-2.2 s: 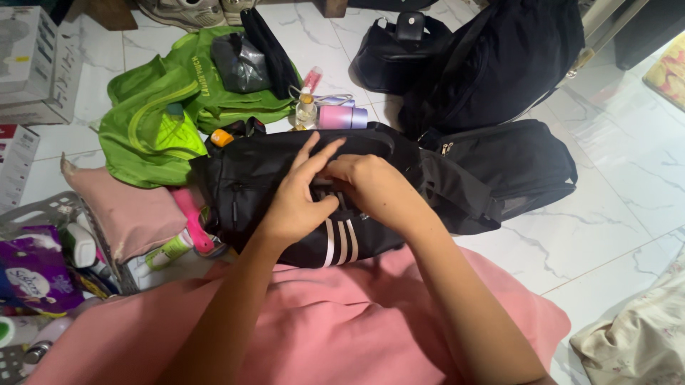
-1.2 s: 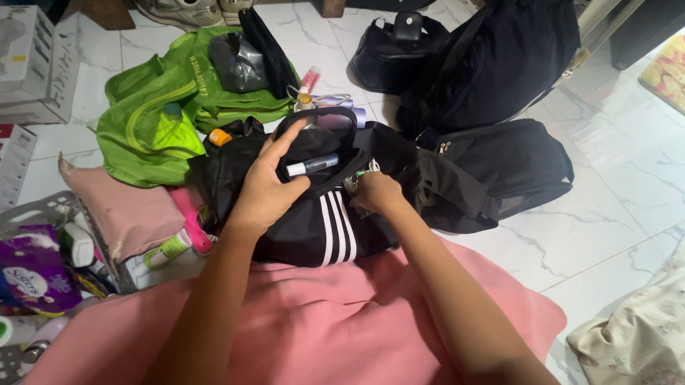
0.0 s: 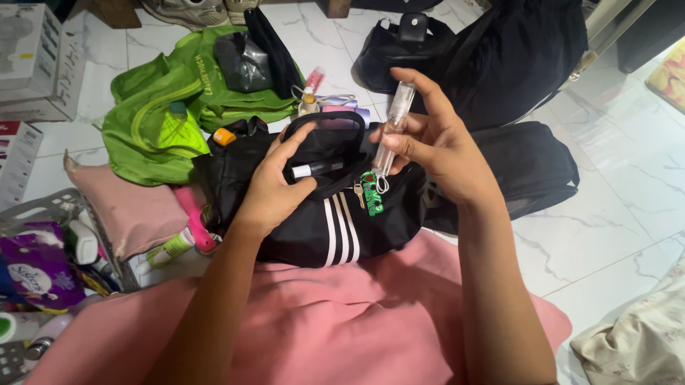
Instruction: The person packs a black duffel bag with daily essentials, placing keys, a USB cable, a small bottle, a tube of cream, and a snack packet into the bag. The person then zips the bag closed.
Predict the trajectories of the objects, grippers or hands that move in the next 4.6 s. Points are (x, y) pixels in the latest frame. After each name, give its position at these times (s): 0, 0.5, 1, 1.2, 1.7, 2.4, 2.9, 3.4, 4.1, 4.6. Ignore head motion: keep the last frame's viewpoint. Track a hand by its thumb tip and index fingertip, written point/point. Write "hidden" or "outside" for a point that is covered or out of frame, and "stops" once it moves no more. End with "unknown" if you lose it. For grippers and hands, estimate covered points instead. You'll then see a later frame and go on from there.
small clear spray bottle: (393, 128) (412, 116) (418, 106) (411, 110) (396, 111) (416, 99) (347, 163) (329, 175) (317, 165) (317, 165)
coiled white USB cable: (381, 183) (381, 183) (381, 183) (381, 183) (381, 183) (381, 183) (381, 183) (381, 183) (381, 183) (379, 169)
left hand: (311, 183)/(314, 123) (311, 185)/(314, 126) (312, 184)/(316, 125) (312, 184)/(315, 124) (312, 186)/(315, 126) (313, 188)/(318, 124) (318, 193)/(324, 125) (326, 199)/(336, 132) (298, 171)/(287, 107) (302, 173)/(297, 112)
right hand: (384, 141)/(396, 71) (439, 91)/(420, 76) (422, 107)/(400, 101) (415, 107)/(393, 101) (397, 121)/(403, 68) (423, 105)/(404, 86) (367, 168)/(355, 150) (356, 175)/(350, 173) (409, 157)/(413, 148) (371, 179)/(387, 171)

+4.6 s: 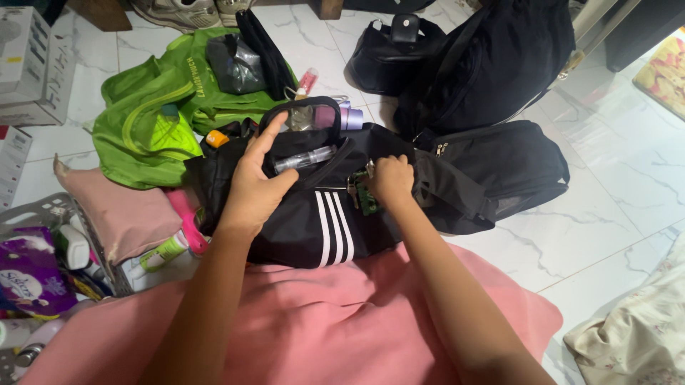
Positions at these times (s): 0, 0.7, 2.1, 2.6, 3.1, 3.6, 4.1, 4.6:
coiled white USB cable: (370, 169) (380, 145) (372, 123) (371, 134) (373, 127) (375, 136) (367, 136) (353, 144)
left hand: (295, 175)/(288, 114) (296, 176)/(291, 116) (296, 180)/(295, 124) (297, 180)/(298, 125) (300, 180)/(301, 128) (300, 181)/(303, 130) (301, 182)/(305, 134) (303, 183)/(309, 138)
right hand: (365, 180)/(380, 172) (377, 151)/(393, 149) (390, 119)/(377, 78) (391, 121)/(374, 91) (394, 115)/(380, 103) (386, 117)/(376, 111) (381, 119)/(358, 109) (365, 128)/(351, 122)

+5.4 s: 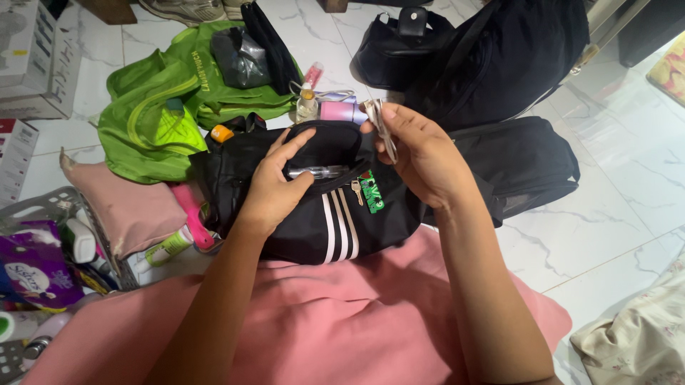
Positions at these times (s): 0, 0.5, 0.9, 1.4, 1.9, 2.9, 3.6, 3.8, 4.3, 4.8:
coiled white USB cable: (381, 128) (375, 130) (374, 131) (366, 137) (366, 136) (375, 135) (369, 136) (367, 138) (364, 138) (353, 144)
left hand: (307, 178)/(312, 130) (307, 177)/(315, 130) (310, 178)/(317, 133) (315, 180)/(328, 142) (313, 180)/(324, 141) (313, 181)/(324, 140) (314, 181)/(324, 141) (313, 181)/(324, 143) (313, 183)/(329, 149) (316, 183)/(332, 152)
right hand: (388, 108)/(372, 117) (380, 121)/(361, 111) (374, 122)/(359, 115) (371, 121)/(349, 125) (367, 132)/(349, 120) (373, 119)/(350, 111) (366, 136)/(352, 119) (363, 137)/(350, 120) (363, 133)/(349, 120) (352, 135)/(334, 133)

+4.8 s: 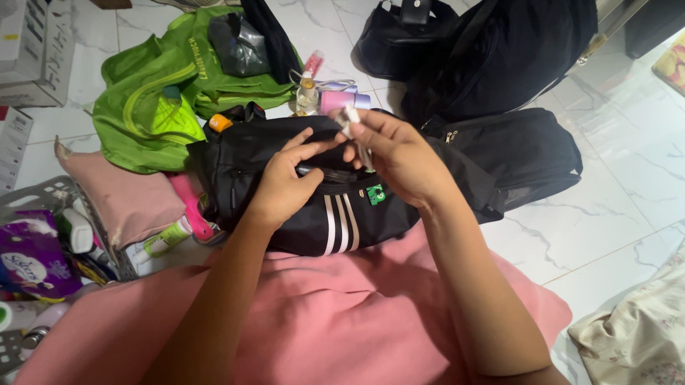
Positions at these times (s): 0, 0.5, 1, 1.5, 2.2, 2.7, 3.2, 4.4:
coiled white USB cable: (355, 134) (367, 128) (376, 131) (423, 110) (341, 156) (320, 159) stops
key with green keychain: (374, 194) (374, 194) (374, 194) (374, 194) (374, 194) (374, 194) (368, 182) (367, 181)
left hand: (317, 173)/(333, 142) (316, 174)/(332, 139) (318, 175)/(331, 137) (317, 181)/(331, 134) (318, 181)/(327, 130) (316, 176)/(322, 124) (288, 154)/(288, 106) (297, 160)/(301, 112)
right hand: (355, 124)/(336, 122) (372, 116)/(365, 107) (389, 117)/(361, 102) (415, 106)/(403, 83) (350, 162)/(339, 145) (360, 151)/(353, 138) (366, 172)/(369, 167) (363, 163)/(363, 160)

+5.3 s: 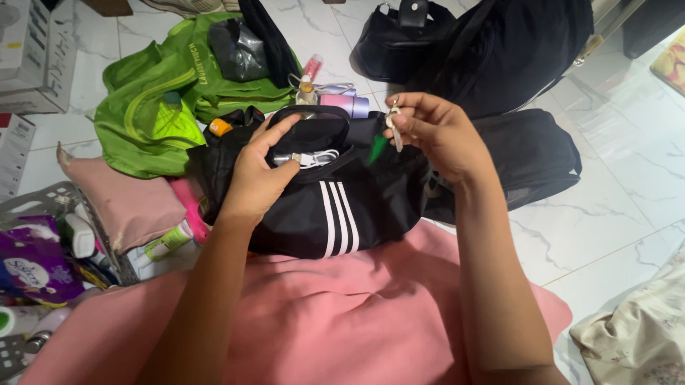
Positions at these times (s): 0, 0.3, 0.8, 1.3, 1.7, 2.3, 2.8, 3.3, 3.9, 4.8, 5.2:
key with green keychain: (386, 136) (386, 137) (395, 121) (402, 114) (411, 163) (413, 181) (400, 161) (389, 183) (381, 204) (365, 196) (372, 190)
right hand: (399, 116)/(390, 103) (409, 109)/(400, 90) (407, 112)/(405, 99) (421, 104)/(405, 92) (422, 95)/(403, 104) (411, 103)/(399, 111) (409, 107)/(387, 108) (391, 166)/(379, 165) (393, 183)/(385, 172) (375, 214)/(382, 195) (396, 192)/(394, 172)

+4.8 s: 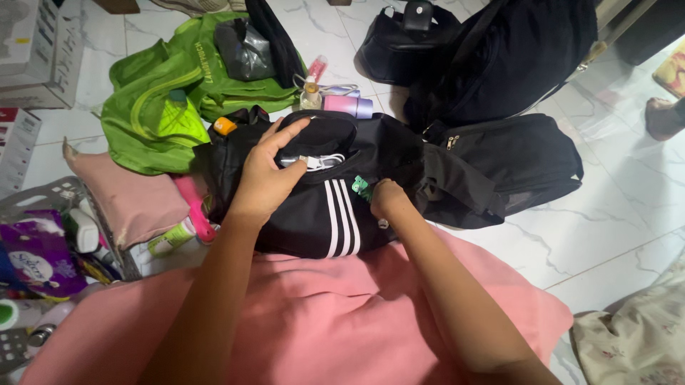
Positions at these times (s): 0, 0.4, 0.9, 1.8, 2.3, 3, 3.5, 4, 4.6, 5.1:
key with green keychain: (369, 197) (376, 191) (386, 161) (382, 138) (370, 128) (325, 134) (334, 159) (373, 124) (350, 117) (340, 132)
left hand: (305, 162)/(308, 120) (304, 164)/(307, 120) (301, 166)/(303, 123) (303, 167)/(302, 122) (303, 170)/(302, 121) (309, 178)/(306, 121) (308, 178)/(306, 120) (310, 177)/(309, 119) (314, 179)/(309, 120) (317, 180)/(312, 120)
right hand: (378, 215)/(386, 196) (401, 194)/(399, 174) (398, 142)/(398, 134) (406, 118)/(407, 114) (395, 111)/(396, 106) (355, 129)/(355, 122) (358, 140)/(359, 139) (415, 103)/(411, 101) (407, 95)/(397, 72) (380, 104)/(373, 93)

